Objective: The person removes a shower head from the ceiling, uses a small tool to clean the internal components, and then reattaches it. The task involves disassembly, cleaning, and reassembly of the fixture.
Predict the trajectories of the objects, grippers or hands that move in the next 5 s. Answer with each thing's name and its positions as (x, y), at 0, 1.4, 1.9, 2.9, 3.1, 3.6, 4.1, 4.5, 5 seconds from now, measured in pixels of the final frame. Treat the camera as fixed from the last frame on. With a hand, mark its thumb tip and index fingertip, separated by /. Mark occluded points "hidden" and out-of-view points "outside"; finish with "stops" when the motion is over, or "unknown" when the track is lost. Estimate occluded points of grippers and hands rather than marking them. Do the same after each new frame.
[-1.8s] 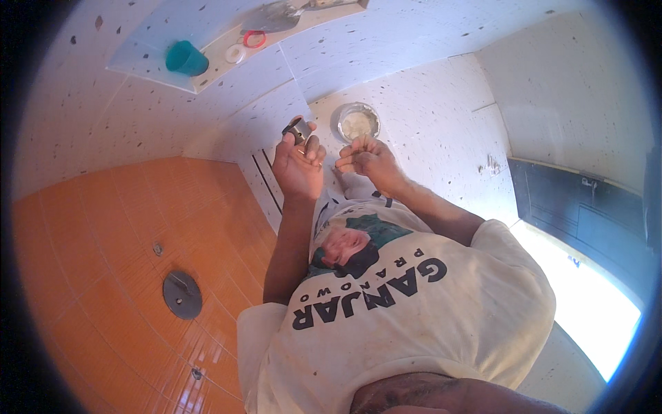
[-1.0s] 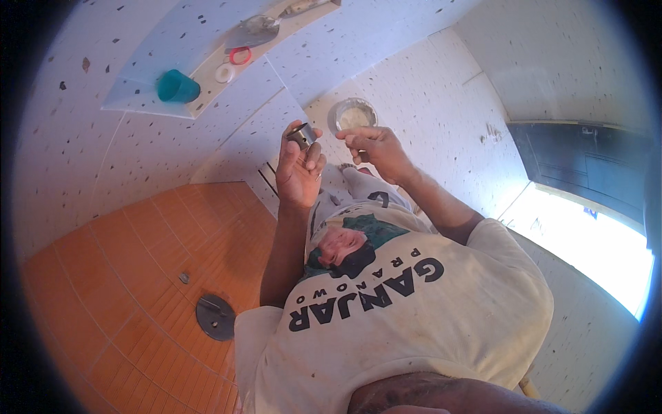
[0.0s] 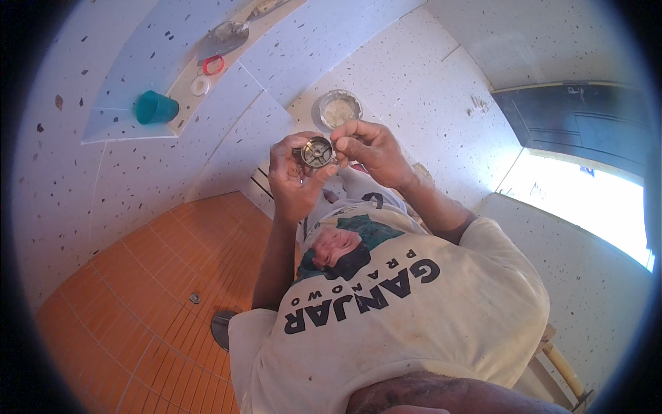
dark metal shower handle knob: (317, 152) (439, 89) (472, 68) (497, 86) (484, 83) (467, 81) (467, 83) (464, 84) (461, 86)
small metal hex key: (334, 148) (429, 107) (486, 86) (502, 83) (494, 86) (474, 85) (475, 88) stops
left hand: (333, 167)/(304, 139) (438, 86)/(434, 80) (472, 62)/(470, 63) (501, 81)/(500, 85) (488, 79)/(487, 82) (472, 78)/(472, 81) (472, 81)/(471, 84) (471, 82)/(469, 84) (468, 85)/(468, 85)
right hand: (340, 141)/(332, 141) (436, 116)/(431, 113) (491, 93)/(486, 92) (505, 88)/(503, 86) (496, 91)/(495, 89) (475, 88)/(475, 88) (476, 92)/(477, 91) stops

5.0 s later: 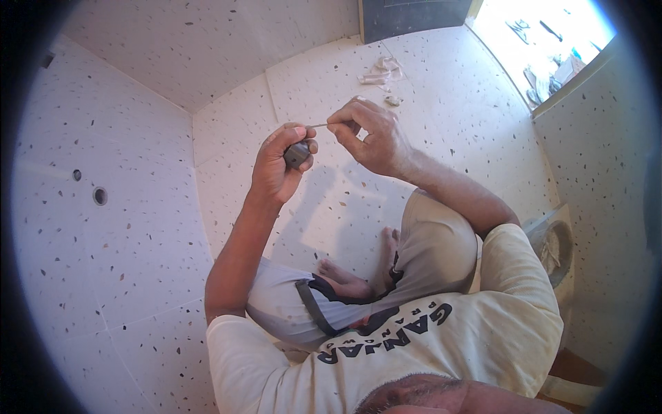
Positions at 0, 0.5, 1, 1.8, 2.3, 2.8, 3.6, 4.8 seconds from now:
dark metal shower handle knob: (297, 154) (297, 151) (301, 150) (299, 151) (296, 151) (295, 151) (289, 150) (279, 128)
left hand: (298, 129)/(302, 128) (296, 123)/(301, 117) (298, 122)/(303, 118) (296, 125)/(301, 121) (294, 126)/(296, 119) (294, 127)/(297, 122) (282, 125)/(291, 115) (289, 146)/(273, 105)

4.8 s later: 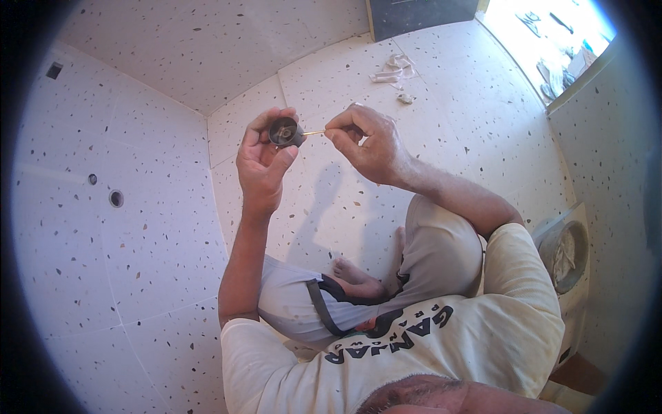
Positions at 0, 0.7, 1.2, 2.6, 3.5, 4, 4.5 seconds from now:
small metal hex key: (316, 132) (316, 134) (316, 135) (306, 136) (309, 138) (309, 139) (296, 134)
left hand: (295, 149)/(279, 110) (300, 151)/(283, 114) (301, 152)/(283, 115) (294, 149)/(277, 118) (294, 155)/(276, 125) (297, 156)/(280, 125) (289, 153)/(267, 123)

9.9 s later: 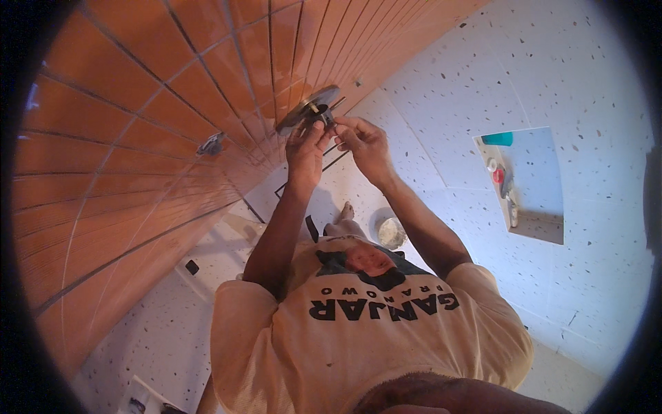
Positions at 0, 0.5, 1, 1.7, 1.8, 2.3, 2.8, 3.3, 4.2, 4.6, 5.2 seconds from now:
small metal hex key: (334, 123) (329, 115) (326, 113) hidden hidden hidden (321, 112) (360, 118) (350, 103) (329, 109) (325, 108)
left hand: (318, 124)/(319, 114) (313, 119)/(319, 113) (312, 118)/(318, 113) (309, 113)/(314, 107) (309, 113)/(313, 107) (308, 113)/(313, 105) (308, 113)/(313, 106) (303, 118)/(309, 113) (297, 123)/(303, 116) (302, 118)/(307, 111) (305, 119)/(309, 108)
right hand: (341, 128)/(335, 125) (335, 119)/(330, 117) (333, 116)/(328, 115) (325, 106)/(324, 109) (324, 105)/(323, 108) (329, 109)/(331, 114) (331, 107)/(333, 109) (373, 121)/(369, 124) (362, 109)/(359, 112) (338, 106)/(335, 111) (333, 107)/(331, 113)

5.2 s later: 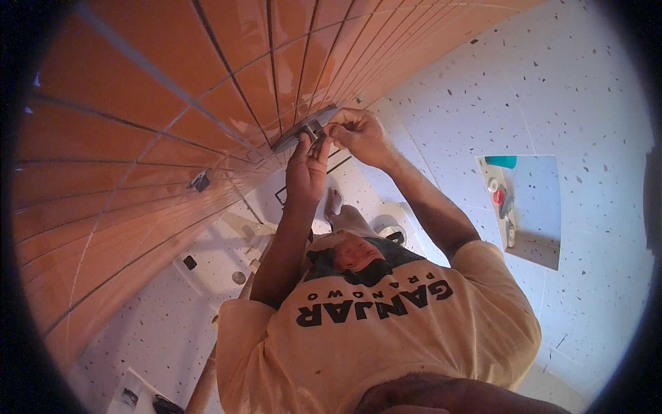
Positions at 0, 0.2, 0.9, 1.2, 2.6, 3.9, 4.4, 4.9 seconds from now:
right hand: (330, 129)/(328, 135) (333, 129)/(333, 130) (328, 136)/(327, 129) (325, 136)/(322, 128) (328, 131)/(328, 127) (319, 129)/(313, 124) (326, 137)/(313, 126) (317, 124)/(318, 123)

